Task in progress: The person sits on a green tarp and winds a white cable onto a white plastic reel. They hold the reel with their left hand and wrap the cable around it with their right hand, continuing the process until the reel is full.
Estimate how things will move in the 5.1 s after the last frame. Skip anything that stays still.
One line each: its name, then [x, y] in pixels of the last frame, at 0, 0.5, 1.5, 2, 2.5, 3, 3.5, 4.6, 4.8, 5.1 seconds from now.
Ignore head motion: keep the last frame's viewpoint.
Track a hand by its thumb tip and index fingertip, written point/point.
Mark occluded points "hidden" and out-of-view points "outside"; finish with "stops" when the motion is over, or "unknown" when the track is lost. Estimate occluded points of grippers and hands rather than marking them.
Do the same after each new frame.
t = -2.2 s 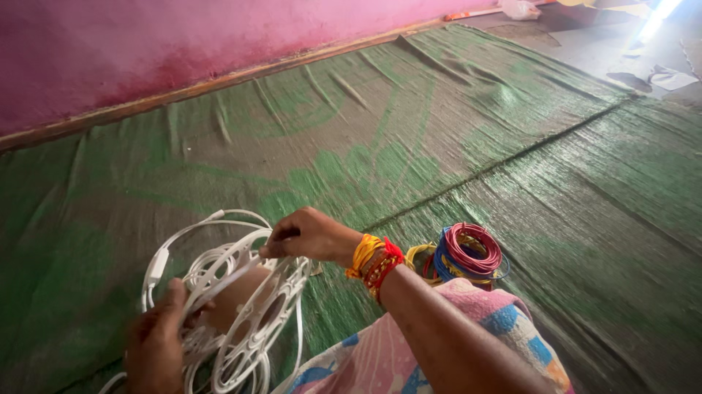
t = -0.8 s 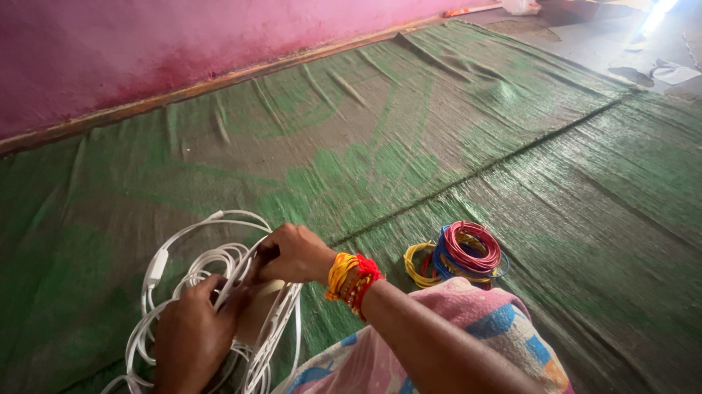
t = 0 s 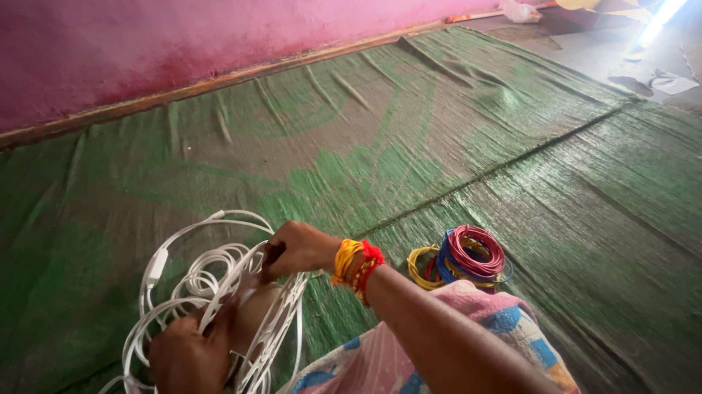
white plastic reel: [252, 315] [241, 309] [238, 304] [232, 300] [220, 287] [211, 270] [210, 254] [211, 227] [210, 223] [208, 220]
white cable: [203, 285] [196, 277] [179, 269] [163, 264] [246, 346] [234, 364] [232, 352] [237, 324] stops
left hand: [231, 301]/[213, 319] [217, 304]/[209, 302] [210, 301]/[205, 297] [196, 298]/[191, 295] [175, 286]/[172, 306] [170, 275]/[175, 319] [168, 267]/[184, 283] [183, 230]/[175, 214] [181, 223]/[170, 206] [182, 224]/[173, 203]
right hand: [263, 279]/[267, 268] [261, 262]/[263, 259] [281, 245]/[275, 245] [280, 242]/[274, 245] [282, 229]/[272, 233] [290, 205]/[271, 229] [276, 234]/[265, 249] [263, 271]/[248, 288] [260, 279]/[245, 291] [245, 288]/[233, 300]

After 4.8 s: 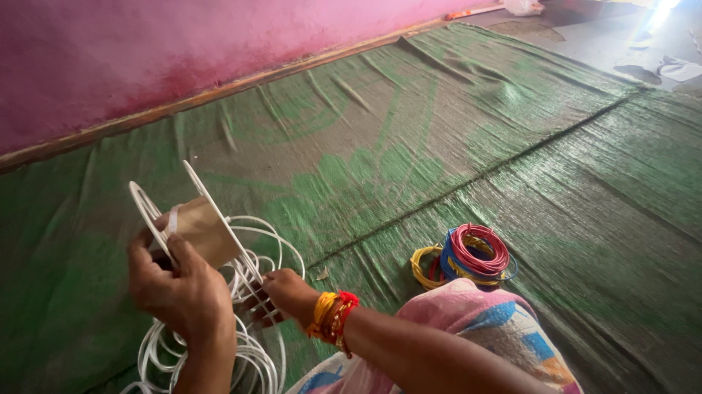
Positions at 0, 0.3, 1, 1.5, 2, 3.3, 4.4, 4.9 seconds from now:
white plastic reel: [203, 233] [202, 230] [199, 227] [222, 240] [229, 245] [246, 271] [243, 275] [245, 277]
white cable: [239, 328] [235, 333] [227, 327] [226, 337] [231, 339] [227, 344] [234, 347] [228, 349]
left hand: [174, 235]/[163, 218] [176, 235]/[167, 215] [186, 240]/[175, 217] [204, 251]/[199, 233] [210, 261]/[209, 238] [227, 278]/[223, 252] [237, 276]/[212, 266] [234, 288]/[218, 281]
right hand: [262, 284]/[247, 297] [247, 294]/[235, 306] [234, 322]/[230, 316] [234, 305]/[235, 307] [234, 291]/[228, 286] [232, 235]/[226, 223] [219, 239]/[214, 221] [224, 232]/[223, 213]

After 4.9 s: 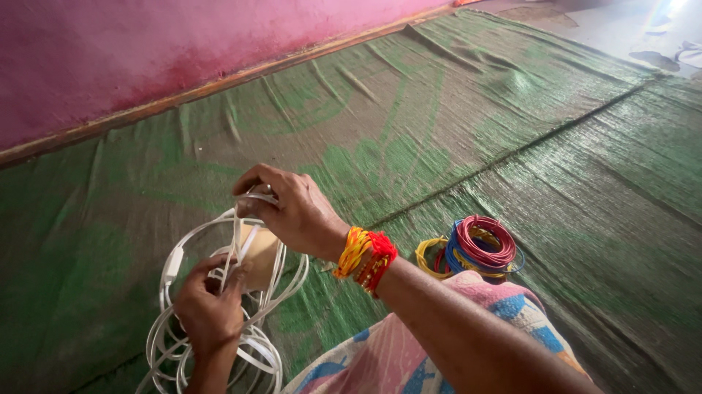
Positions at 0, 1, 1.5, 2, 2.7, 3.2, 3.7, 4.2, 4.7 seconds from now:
white plastic reel: [258, 257] [254, 270] [255, 276] [256, 281] [260, 285] [257, 287] [254, 279] [258, 260] [272, 224]
white cable: [247, 323] [242, 326] [241, 328] [236, 332] [235, 335] [231, 340] [234, 338] [243, 326] [242, 322]
left hand: [247, 268]/[231, 261] [241, 285]/[225, 284] [240, 289]/[225, 286] [237, 300]/[223, 296] [238, 304]/[228, 292] [233, 308]/[225, 284] [231, 304]/[225, 283] [238, 288]/[233, 269] [258, 246]/[251, 229]
right hand: [241, 208]/[239, 189] [262, 193]/[263, 186] [268, 193]/[269, 187] [280, 200]/[293, 202] [287, 200]/[290, 210] [289, 202]/[291, 215] [295, 200]/[295, 217] [297, 188]/[298, 198] [315, 194]/[307, 199]

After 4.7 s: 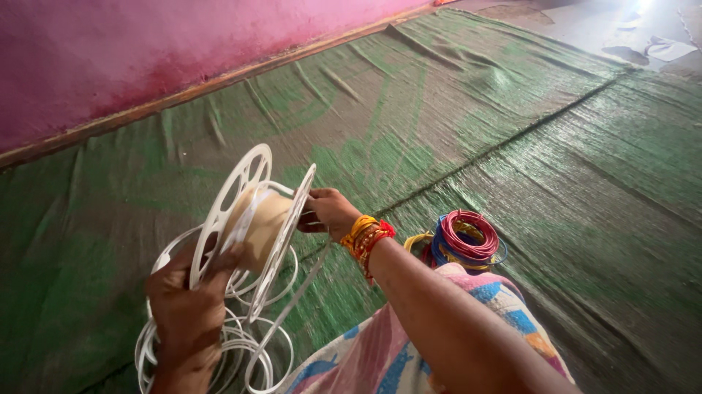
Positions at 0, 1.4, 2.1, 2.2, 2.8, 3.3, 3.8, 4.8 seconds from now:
white plastic reel: [253, 229] [238, 176] [223, 192] [220, 196] [213, 208] [217, 220] [227, 234] [241, 247]
white cable: [230, 328] [193, 309] [186, 332] [183, 336] [182, 343] [182, 339] [183, 350] [182, 346]
left hand: [239, 251]/[232, 234] [236, 194]/[217, 180] [221, 202]/[196, 192] [218, 207]/[193, 196] [213, 221]/[187, 214] [218, 232]/[192, 222] [223, 246]/[209, 240] [250, 263]/[230, 260]
right hand: [299, 197]/[292, 202] [282, 236]/[265, 235] [259, 257]/[263, 276] [256, 261]/[255, 274] [246, 272]/[256, 294] [262, 287]/[260, 300] [258, 277]/[264, 284] [246, 256]/[253, 265]

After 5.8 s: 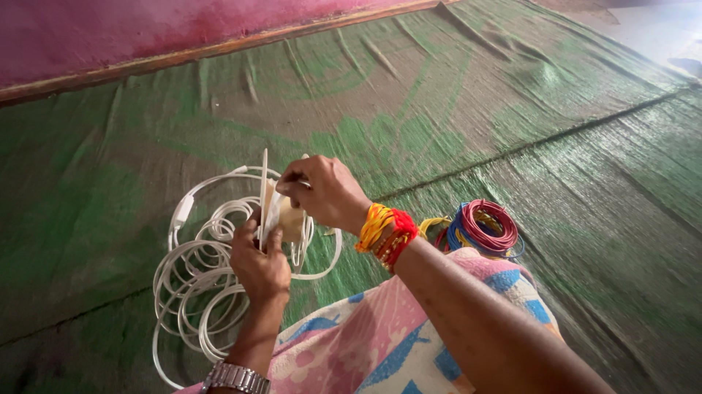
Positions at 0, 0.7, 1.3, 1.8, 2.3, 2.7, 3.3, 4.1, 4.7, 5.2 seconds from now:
white plastic reel: [284, 212] [282, 215] [276, 226] [271, 231] [270, 228] [266, 227] [216, 180] [195, 239] [216, 235] [226, 241]
white cable: [214, 274] [214, 268] [209, 266] [198, 268] [195, 271] [240, 282] [228, 275] [228, 277] [240, 290] [249, 313]
left hand: [277, 229]/[260, 213] [278, 240]/[259, 222] [275, 255]/[263, 240] [268, 230]/[259, 210] [256, 248]/[257, 211] [258, 243]/[251, 215] [180, 207]/[210, 155] [168, 249]/[173, 233] [188, 260]/[192, 249] [204, 252]/[205, 239]
right hand: [283, 187]/[283, 187] [289, 176]/[302, 175] [270, 190]/[281, 188] [262, 198]/[278, 195] [272, 189]/[285, 183] [283, 170]/[288, 176] [285, 141]/[280, 142] [260, 175]/[257, 195] [286, 161]/[274, 174] [278, 159]/[273, 175]

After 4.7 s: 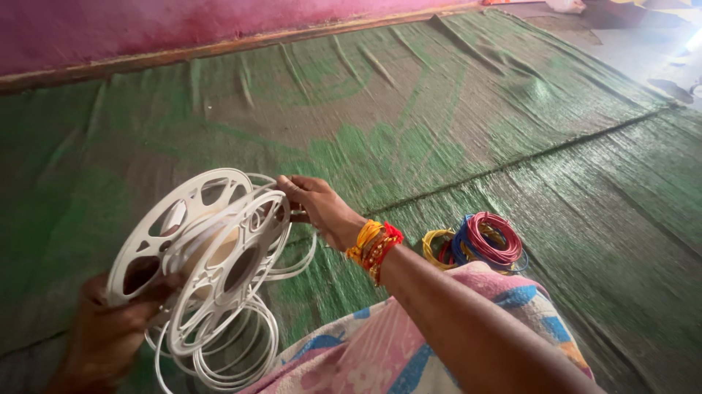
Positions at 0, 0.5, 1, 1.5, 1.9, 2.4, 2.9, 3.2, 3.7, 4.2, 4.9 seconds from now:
white plastic reel: [206, 257] [217, 264] [220, 267] [216, 262] [225, 267] [210, 266] [214, 262] [231, 269] [223, 273] [212, 271] [206, 272]
white cable: [233, 317] [242, 342] [245, 344] [243, 328] [241, 359] [240, 329] [241, 345] [236, 368] [242, 363] [244, 340] [244, 352]
left hand: [175, 285]/[180, 272] [193, 277]/[195, 261] [191, 271]/[193, 271] [186, 281]/[191, 273] [189, 280]/[194, 271] [180, 288]/[177, 260] [178, 286]/[180, 254] [198, 280]/[197, 259] [194, 277]/[195, 250] [188, 277]/[190, 257] [168, 281]/[172, 258]
right hand: [283, 179]/[269, 192] [274, 177]/[269, 193] [260, 183]/[261, 202] [272, 177]/[267, 198] [262, 179]/[262, 196] [272, 181]/[269, 196] [272, 172]/[273, 192] [257, 185]/[258, 196] [240, 197]/[244, 204] [259, 194]/[262, 214] [271, 173]/[271, 193]

